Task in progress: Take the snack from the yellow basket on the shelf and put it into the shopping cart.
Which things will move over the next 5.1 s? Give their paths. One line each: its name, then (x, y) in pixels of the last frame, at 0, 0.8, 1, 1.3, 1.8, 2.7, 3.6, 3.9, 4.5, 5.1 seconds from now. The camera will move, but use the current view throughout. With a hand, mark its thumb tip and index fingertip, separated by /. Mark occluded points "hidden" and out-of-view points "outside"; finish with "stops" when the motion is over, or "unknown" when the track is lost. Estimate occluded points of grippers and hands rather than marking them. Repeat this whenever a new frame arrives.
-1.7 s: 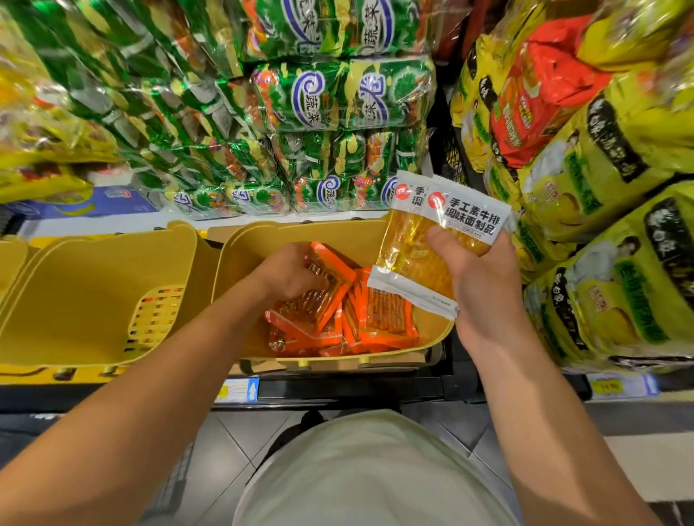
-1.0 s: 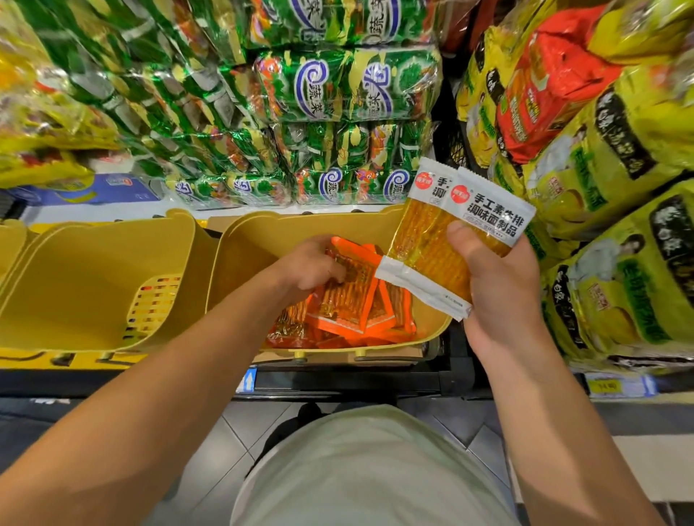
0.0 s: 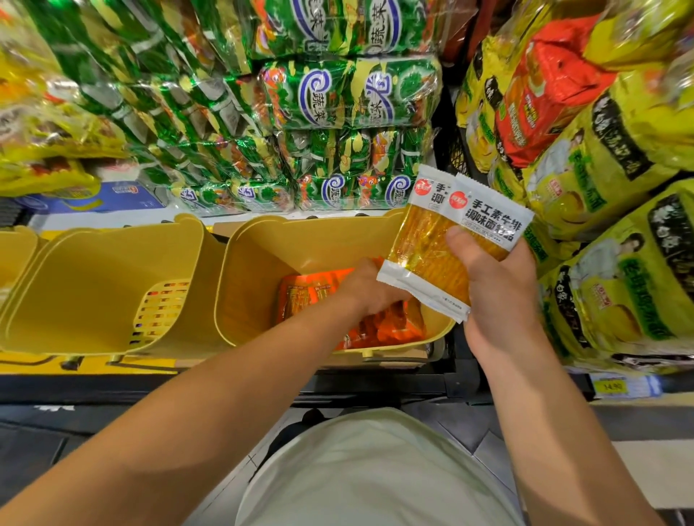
white-edged yellow snack packets: (451, 243) (425, 255) (388, 263) (339, 284) (144, 470) outside outside outside outside outside
bunch of orange snack packets: (374, 304) (302, 255) (253, 271) (193, 315) outside outside outside outside outside outside
left hand: (407, 288)/(402, 290) (293, 270)/(282, 230) (239, 282)/(226, 240) (174, 329)/(150, 288) outside outside outside outside outside outside
right hand: (447, 231)/(467, 211) (416, 242)/(463, 224) (376, 252)/(417, 236) (329, 273)/(355, 242) (109, 486)/(136, 412) outside outside outside outside outside

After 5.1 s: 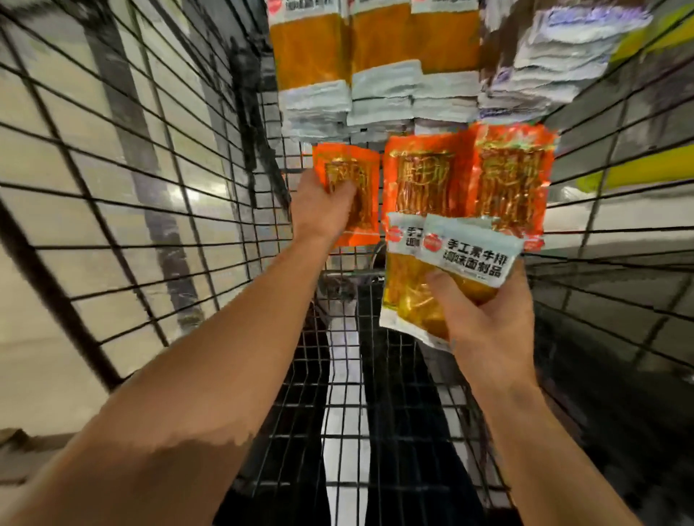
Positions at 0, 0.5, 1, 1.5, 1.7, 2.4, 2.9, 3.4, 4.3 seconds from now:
white-edged yellow snack packets: (447, 280) (428, 289) (405, 246) (407, 225) (415, 219) (410, 43) (388, 22) (390, 31) (403, 30)
left hand: (347, 179)/(335, 174) (349, 193)/(313, 186) (363, 226)/(384, 216) (408, 220)/(392, 181) (422, 245)/(390, 179) (313, 66)/(285, 24) (313, 90)/(282, 27) (310, 89)/(283, 23) (241, 190)/(219, 74)
right hand: (429, 276)/(464, 238) (409, 284)/(439, 248) (388, 233)/(410, 191) (415, 190)/(427, 158) (424, 184)/(429, 153) (415, 6)/outside outside outside (318, 216)/(405, 89)

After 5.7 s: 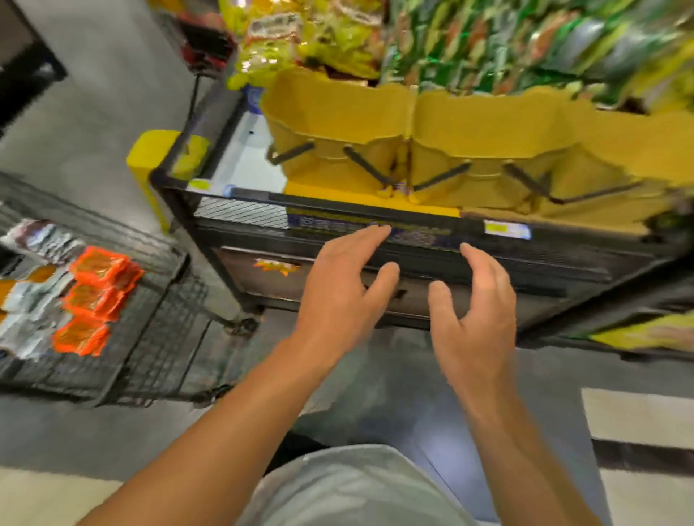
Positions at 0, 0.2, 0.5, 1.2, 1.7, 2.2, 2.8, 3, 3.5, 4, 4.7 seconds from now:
bunch of orange snack packets: hidden hidden hidden hidden (634, 176) (619, 193) (646, 111) (645, 105) (625, 106) (613, 107) (610, 104)
left hand: (394, 265)/(387, 228) (484, 259)/(479, 221) (549, 219)/(548, 189) (611, 107)/(608, 89) (615, 104)/(597, 92) (622, 109)/(590, 106) (637, 102)/(632, 105) (633, 94)/(635, 101) (626, 105)/(619, 98) (626, 100)/(632, 90) (609, 107)/(611, 98)
right hand: (443, 284)/(460, 247) (535, 290)/(549, 255) (592, 247)/(606, 225) (648, 125)/(670, 113) (614, 166)/(607, 153) (610, 183)/(601, 171) (650, 84)/(646, 102) (653, 80)/(645, 83) (666, 68)/(647, 67) (629, 100)/(622, 96) (618, 170)/(632, 157)

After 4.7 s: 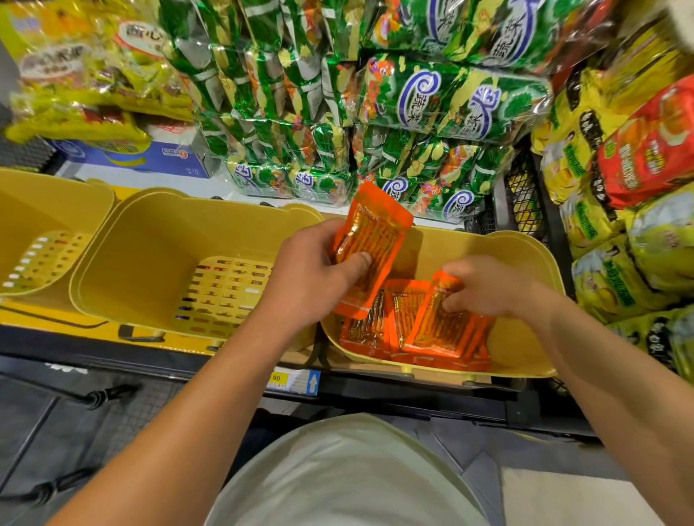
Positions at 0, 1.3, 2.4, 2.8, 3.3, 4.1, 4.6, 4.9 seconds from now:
bunch of orange snack packets: (369, 247) (354, 233) (349, 223) (350, 225) (343, 220) (343, 218) (342, 219) (352, 223)
bunch of orange snack packets: hidden (459, 327) (456, 327) (439, 307) (405, 319) (442, 325) stops
left hand: (367, 252)/(372, 236) (342, 239)/(338, 201) (333, 237)/(325, 202) (334, 238)/(327, 205) (327, 233)/(318, 201) (328, 232)/(319, 199) (327, 232)/(316, 199) (336, 236)/(326, 202)
right hand: (442, 306)/(453, 295) (429, 297)/(431, 283) (468, 306)/(457, 308) (439, 294)/(443, 289) (406, 299)/(406, 268) (443, 315)/(439, 307) (426, 327)/(415, 280) (431, 322)/(440, 304)

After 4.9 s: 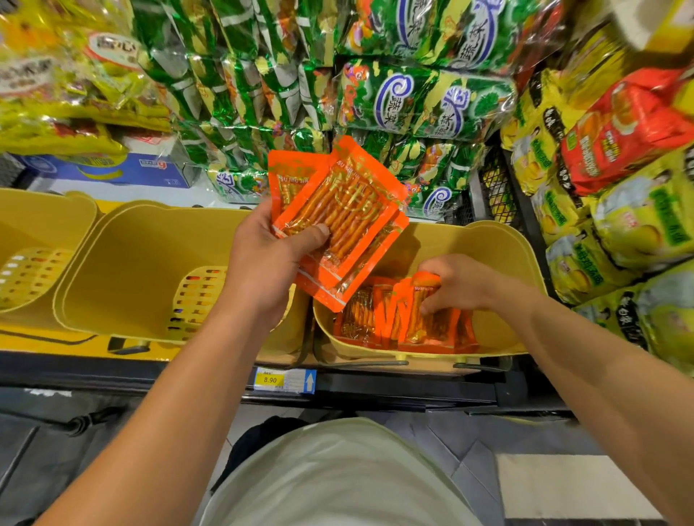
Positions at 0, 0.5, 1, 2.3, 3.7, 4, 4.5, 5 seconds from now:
bunch of orange snack packets: (339, 219) (330, 224) (265, 280) outside outside outside outside outside
bunch of orange snack packets: (429, 311) (437, 294) (426, 322) outside outside outside outside outside
left hand: (325, 232)/(313, 200) (317, 237)/(311, 203) (256, 293)/(244, 253) outside outside outside outside outside
right hand: (420, 312)/(427, 294) (449, 275)/(459, 276) (454, 302)/(460, 298) outside outside outside outside outside

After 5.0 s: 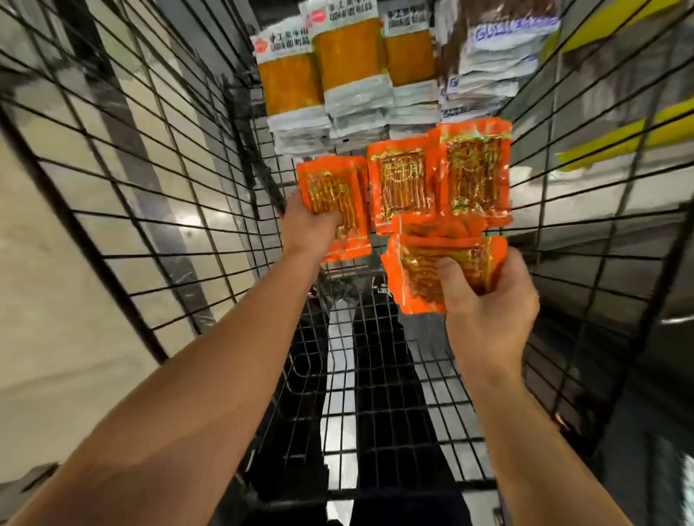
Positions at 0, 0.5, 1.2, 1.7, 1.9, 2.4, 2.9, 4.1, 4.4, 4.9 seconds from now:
bunch of orange snack packets: (442, 266) (419, 284) (397, 291) (397, 260) (397, 253) (384, 258) (338, 195) (344, 200) stops
left hand: (339, 218)/(326, 195) (347, 205)/(312, 186) (386, 305)/(388, 274) (386, 296)/(383, 242) (386, 302)/(382, 234) (377, 269)/(373, 230) (335, 197)/(323, 181) (368, 302)/(345, 248) outside/(341, 432) unknown
right hand: (445, 257)/(463, 259) (418, 278)/(432, 275) (392, 282)/(390, 254) (402, 232)/(395, 220) (404, 231)/(413, 194) (390, 229)/(404, 197) (440, 196)/(473, 149) (419, 320)/(454, 252) outside/(472, 480) outside

